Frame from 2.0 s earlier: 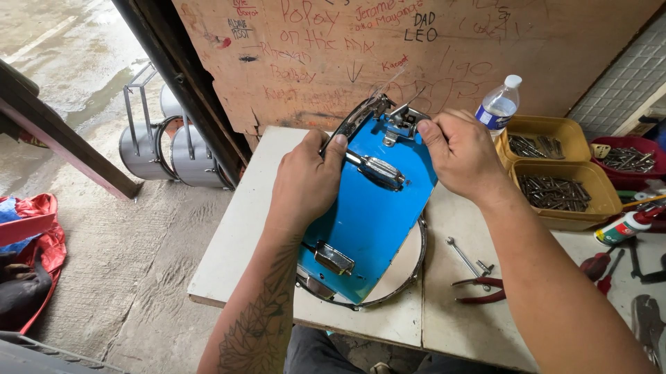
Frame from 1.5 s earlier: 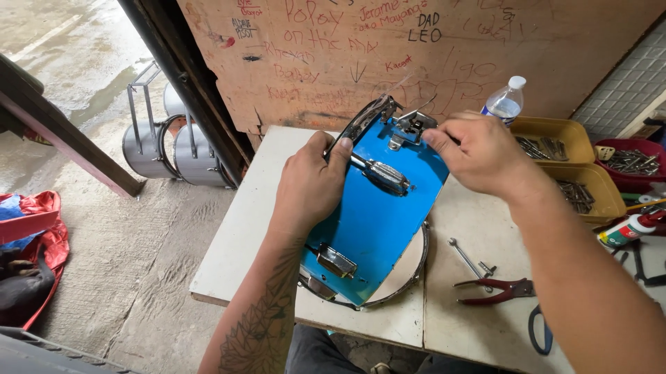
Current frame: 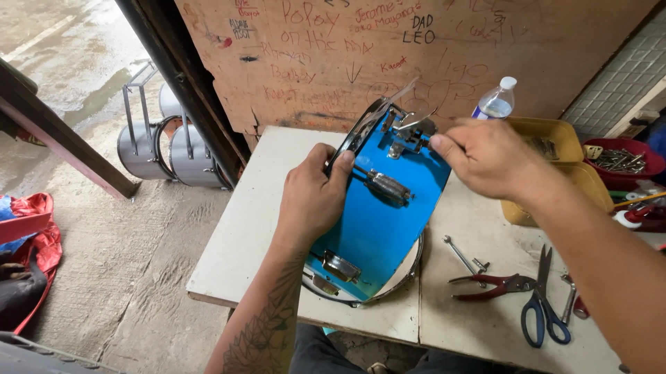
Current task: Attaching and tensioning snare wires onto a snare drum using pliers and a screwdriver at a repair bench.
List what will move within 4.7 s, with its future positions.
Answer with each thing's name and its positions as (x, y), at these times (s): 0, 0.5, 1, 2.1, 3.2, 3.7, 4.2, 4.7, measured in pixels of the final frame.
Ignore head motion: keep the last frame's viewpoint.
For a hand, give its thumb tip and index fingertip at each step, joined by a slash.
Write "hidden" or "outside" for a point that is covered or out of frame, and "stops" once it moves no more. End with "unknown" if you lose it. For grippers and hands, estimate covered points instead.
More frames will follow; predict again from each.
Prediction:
right hand: (435, 132)/(449, 163) (425, 148)/(428, 157) (430, 145)/(430, 164) (424, 151)/(427, 149) (422, 152)/(426, 149) (425, 155)/(430, 137) (427, 155)/(428, 145) (421, 152)/(428, 145)

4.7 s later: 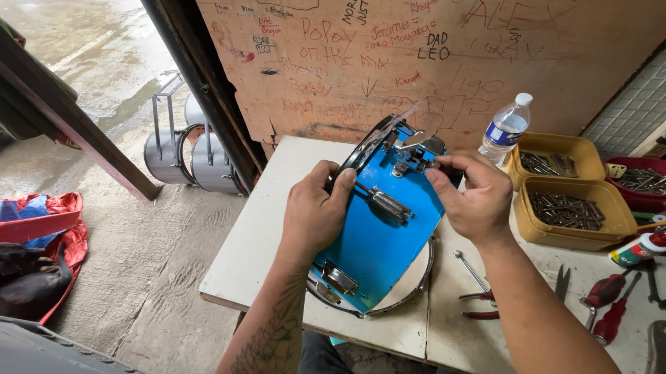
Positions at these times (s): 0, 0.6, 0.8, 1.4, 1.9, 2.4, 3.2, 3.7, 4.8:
right hand: (430, 167)/(437, 160) (405, 155)/(419, 146) (406, 153)/(419, 148) (398, 152)/(416, 149) (435, 160)/(436, 168) (431, 161)/(431, 160) (430, 172)/(433, 164) stops

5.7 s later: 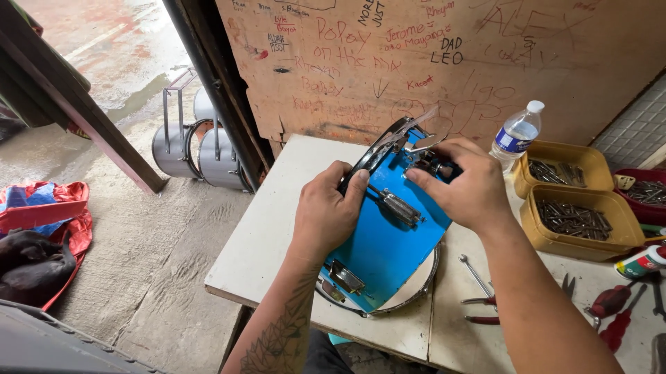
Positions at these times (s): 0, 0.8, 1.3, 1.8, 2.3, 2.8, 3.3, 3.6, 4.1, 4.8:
right hand: (414, 169)/(431, 149) (422, 164)/(431, 154) (420, 165)/(431, 157) (447, 167)/(450, 160) (445, 168)/(448, 170) (453, 165)/(452, 170) (450, 168)/(451, 161) (439, 174)/(446, 163) (439, 173)/(451, 166) (444, 180)/(458, 165)

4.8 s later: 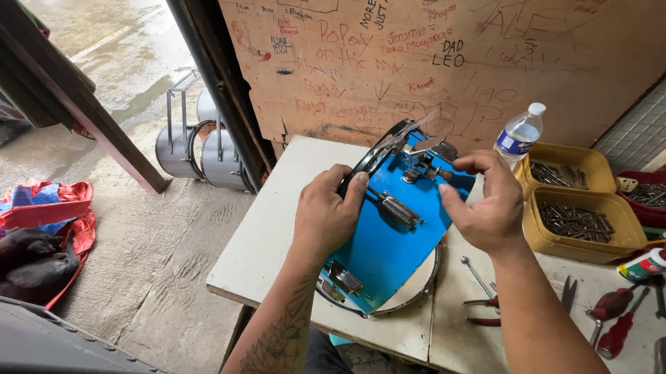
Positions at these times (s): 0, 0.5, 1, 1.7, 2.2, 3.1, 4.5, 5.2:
blue snare drum: (383, 218) (382, 219) (382, 219) (383, 220) (383, 219) (383, 220) (416, 255) (420, 257)
left hand: (358, 171)/(360, 179) (358, 172)/(360, 179) (358, 171)/(358, 178) (358, 172)/(359, 178) (358, 173)/(359, 179) (357, 174)/(357, 182) (373, 290)/(358, 274) (379, 295)/(365, 275)
right hand: (445, 181)/(458, 166) (444, 182)/(452, 170) (442, 179)/(453, 172) (446, 176)/(453, 167) (445, 181)/(457, 164) (441, 182)/(453, 175) (469, 283)/(480, 274) (469, 287)/(486, 277)

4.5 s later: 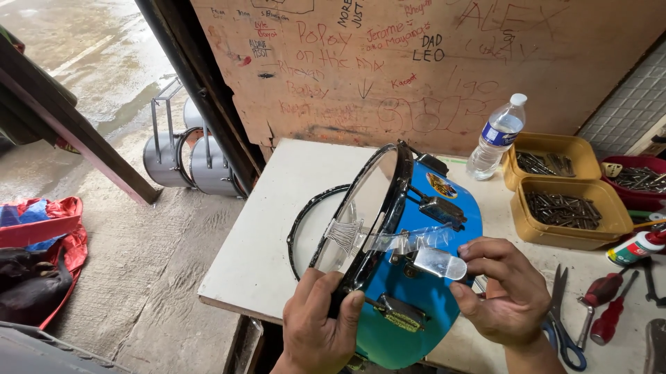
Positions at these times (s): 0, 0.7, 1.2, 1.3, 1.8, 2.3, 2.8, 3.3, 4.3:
blue snare drum: (401, 257) (404, 259) (402, 260) (402, 258) (399, 257) (398, 258) (399, 258) (400, 259) (436, 258)
left hand: (358, 295)/(344, 279) (364, 300)/(350, 280) (363, 300)/(349, 280) (360, 298)/(348, 281) (360, 297)/(347, 280) (359, 298)/(345, 280) (359, 298)/(345, 280) (360, 298)/(347, 280) (423, 296)/(392, 282)
right hand: (454, 282)/(465, 272) (455, 286)/(472, 275) (460, 300)/(469, 272) (457, 285)/(473, 273) (453, 289)/(472, 268) (456, 285)/(469, 269) (457, 285)/(467, 270) (463, 300)/(467, 267) (518, 327)/(519, 309)

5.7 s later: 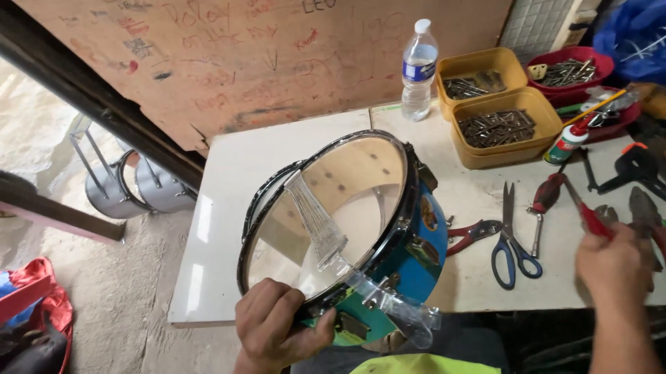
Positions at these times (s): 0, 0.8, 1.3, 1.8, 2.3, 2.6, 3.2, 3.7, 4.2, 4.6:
blue snare drum: (343, 239) (322, 207) (280, 162) (270, 161) (261, 158) (251, 157) (253, 150) (277, 157) (274, 152) (266, 155)
red-handled flathead screwdriver: (587, 213) (551, 216) (428, 74) (289, 32) (223, 20) (196, 18) (286, 81) (315, 105) (318, 126) (300, 93)
left hand: (334, 308)/(304, 305) (296, 233)/(277, 228) (223, 143)/(217, 158) (200, 142)/(199, 161) (189, 134)/(184, 157) (178, 139)/(173, 162) (192, 128)/(193, 146) (206, 55)/(206, 55) (297, 53)/(277, 44) (264, 10)/(237, 23)
right hand: (598, 238)/(614, 230) (612, 238)/(601, 225) (472, 32)/outside outside outside outside (241, 4)/(238, 10) (279, 32)/(274, 42) (299, 45)/(288, 52) (289, 25)/(256, 44)

